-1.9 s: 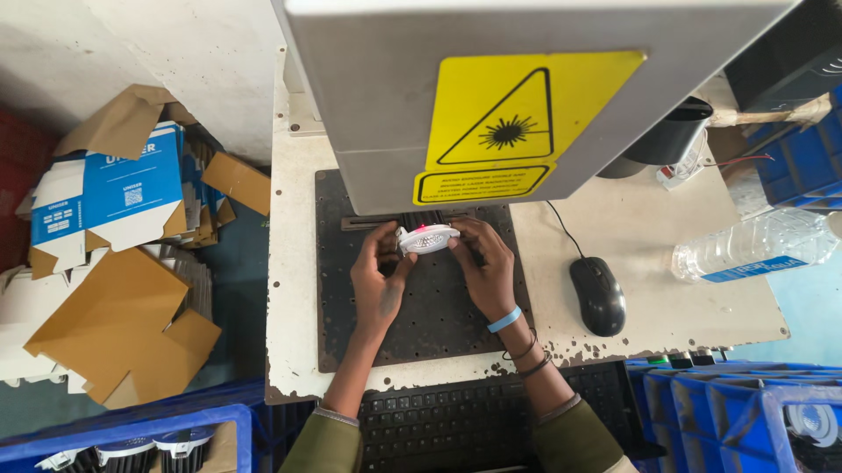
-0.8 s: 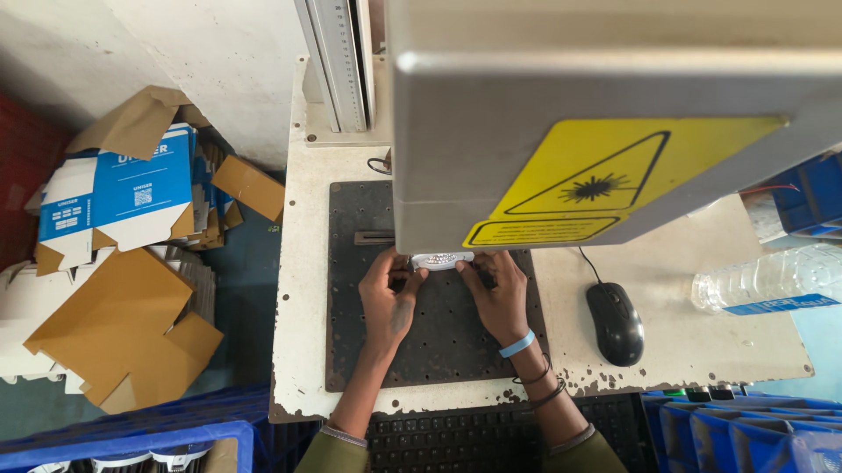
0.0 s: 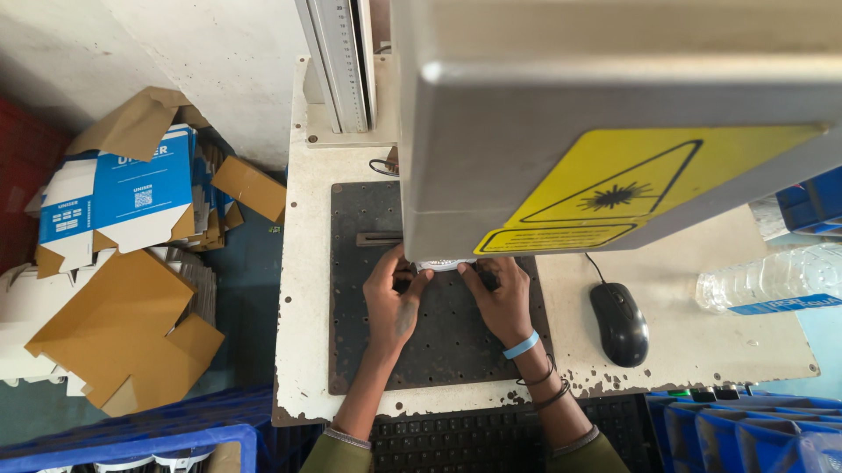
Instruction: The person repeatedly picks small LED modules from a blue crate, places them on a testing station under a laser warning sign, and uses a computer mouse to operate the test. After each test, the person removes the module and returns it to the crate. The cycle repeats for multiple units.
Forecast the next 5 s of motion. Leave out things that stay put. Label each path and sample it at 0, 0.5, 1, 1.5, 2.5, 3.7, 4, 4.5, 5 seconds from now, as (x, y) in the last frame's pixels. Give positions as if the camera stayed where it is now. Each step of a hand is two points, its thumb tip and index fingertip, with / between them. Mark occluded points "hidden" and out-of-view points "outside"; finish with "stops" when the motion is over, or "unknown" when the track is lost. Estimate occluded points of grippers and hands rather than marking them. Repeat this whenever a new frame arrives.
white LED downlight with black heatsink: (443, 264) (428, 238) (424, 224) (399, 221) (411, 194) stops
left hand: (434, 271)/(420, 242) (421, 246)/(407, 220) (415, 236)/(401, 206) (394, 244)/(379, 211) (287, 347)/(257, 319) (296, 329)/(270, 303) (294, 330)/(268, 303) (286, 338)/(262, 311) (282, 342)/(259, 316)
right hand: (465, 268)/(481, 255) (450, 245)/(466, 238) (445, 234)/(459, 228) (420, 237)/(435, 221) (483, 368)/(488, 348) (486, 347)/(494, 324) (486, 348)/(493, 326) (482, 352)/(488, 331) (484, 359)/(489, 335)

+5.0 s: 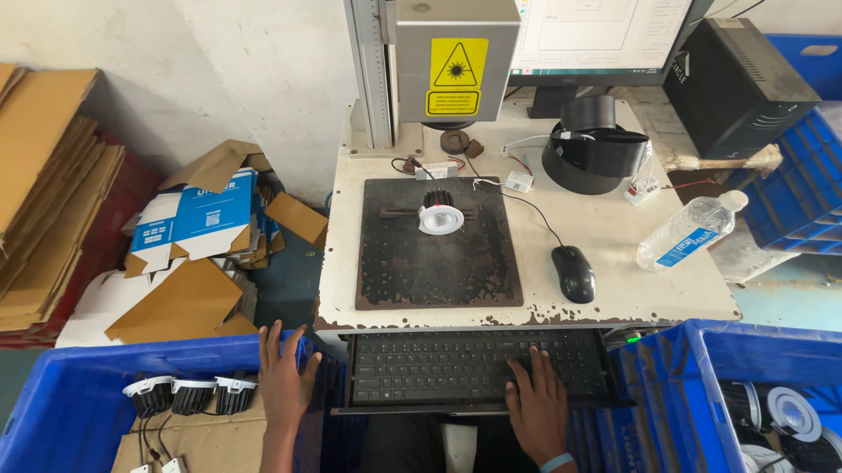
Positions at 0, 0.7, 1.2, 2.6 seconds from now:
white LED downlight with black heatsink: (441, 214) (441, 214) (441, 214) (182, 385)
left hand: (320, 356)/(302, 328) (320, 357)/(305, 331) (414, 253)/(392, 209) (229, 379)/(129, 369)
right hand: (510, 384)/(515, 361) (511, 361)/(525, 332) (490, 335)/(519, 299) (509, 322)/(535, 287)

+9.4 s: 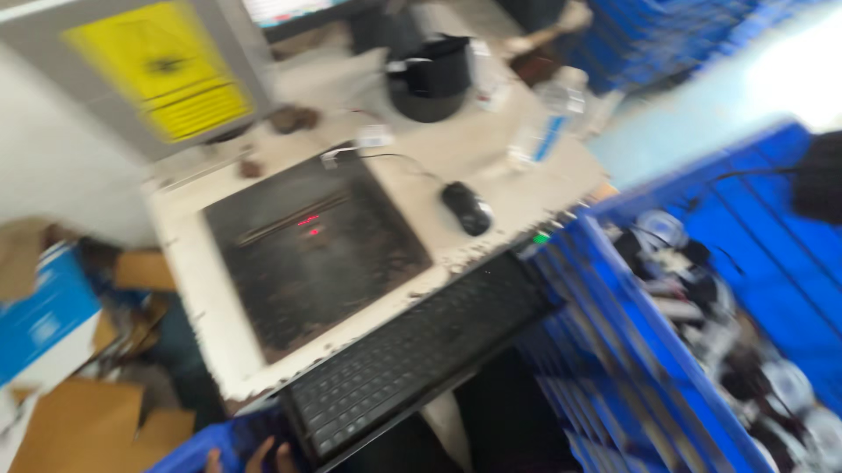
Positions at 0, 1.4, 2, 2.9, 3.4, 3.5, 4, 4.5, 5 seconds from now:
white LED downlight with black heatsink: (818, 177) (312, 224) (311, 237) (310, 237) (313, 237) (312, 226) (299, 215) stops
left hand: (282, 433)/(264, 435) (318, 249)/(303, 241) (320, 251)/(301, 242) (322, 249)/(303, 234) (324, 251)/(302, 231) (324, 251)/(297, 229) (211, 416)/(166, 423) (264, 405)/(222, 399) (256, 400)/(222, 396)
right hand: (650, 188)/(653, 111) (345, 237)/(352, 218) (344, 239)/(356, 233) (346, 239)/(349, 233) (347, 244)/(352, 231) (341, 241)/(348, 212) (479, 358)/(482, 339) (465, 337)/(456, 314) (461, 329)/(456, 304)

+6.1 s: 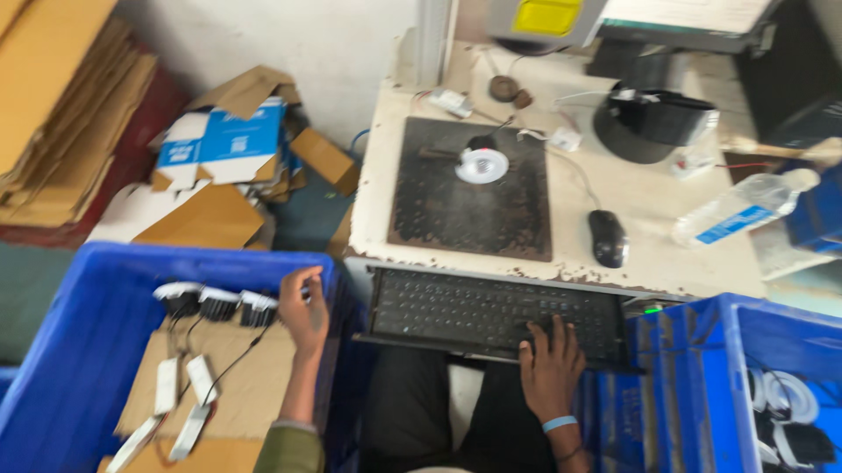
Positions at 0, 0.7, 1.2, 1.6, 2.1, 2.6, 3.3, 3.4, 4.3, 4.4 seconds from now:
white LED downlight with black heatsink: (482, 160) (482, 160) (482, 160) (482, 160) (482, 160) (476, 172) (338, 166) (257, 235) (206, 343) (185, 345)
left hand: (318, 276)/(315, 270) (330, 314)/(288, 273) (351, 309)/(303, 276) (362, 308)/(320, 271) (362, 296)/(298, 262) (473, 199)/(468, 137) (380, 202)/(351, 176) (335, 244)/(293, 223) (201, 340)/(184, 347) (174, 337)/(156, 345)
right hand: (525, 345)/(533, 324) (514, 287)/(541, 262) (531, 286)/(555, 259) (541, 285)/(565, 260) (525, 283)/(535, 244) (506, 282)/(517, 247) (528, 273)/(534, 234) (535, 266)/(537, 231) (555, 254)/(555, 231) (553, 256)/(553, 229)

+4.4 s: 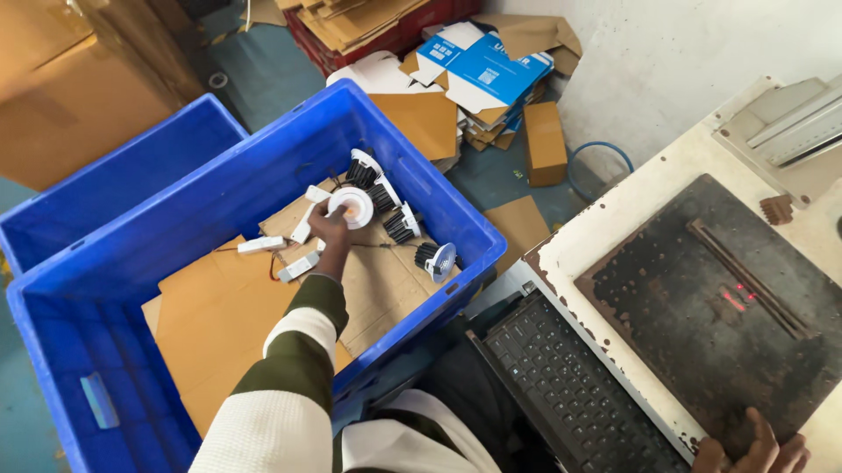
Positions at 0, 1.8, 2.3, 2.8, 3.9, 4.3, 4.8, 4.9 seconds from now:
white LED downlight with black heatsink: hidden outside outside hidden (733, 301) (727, 304) (721, 310) (720, 312)
right hand: (721, 438)/(753, 416) outside unknown

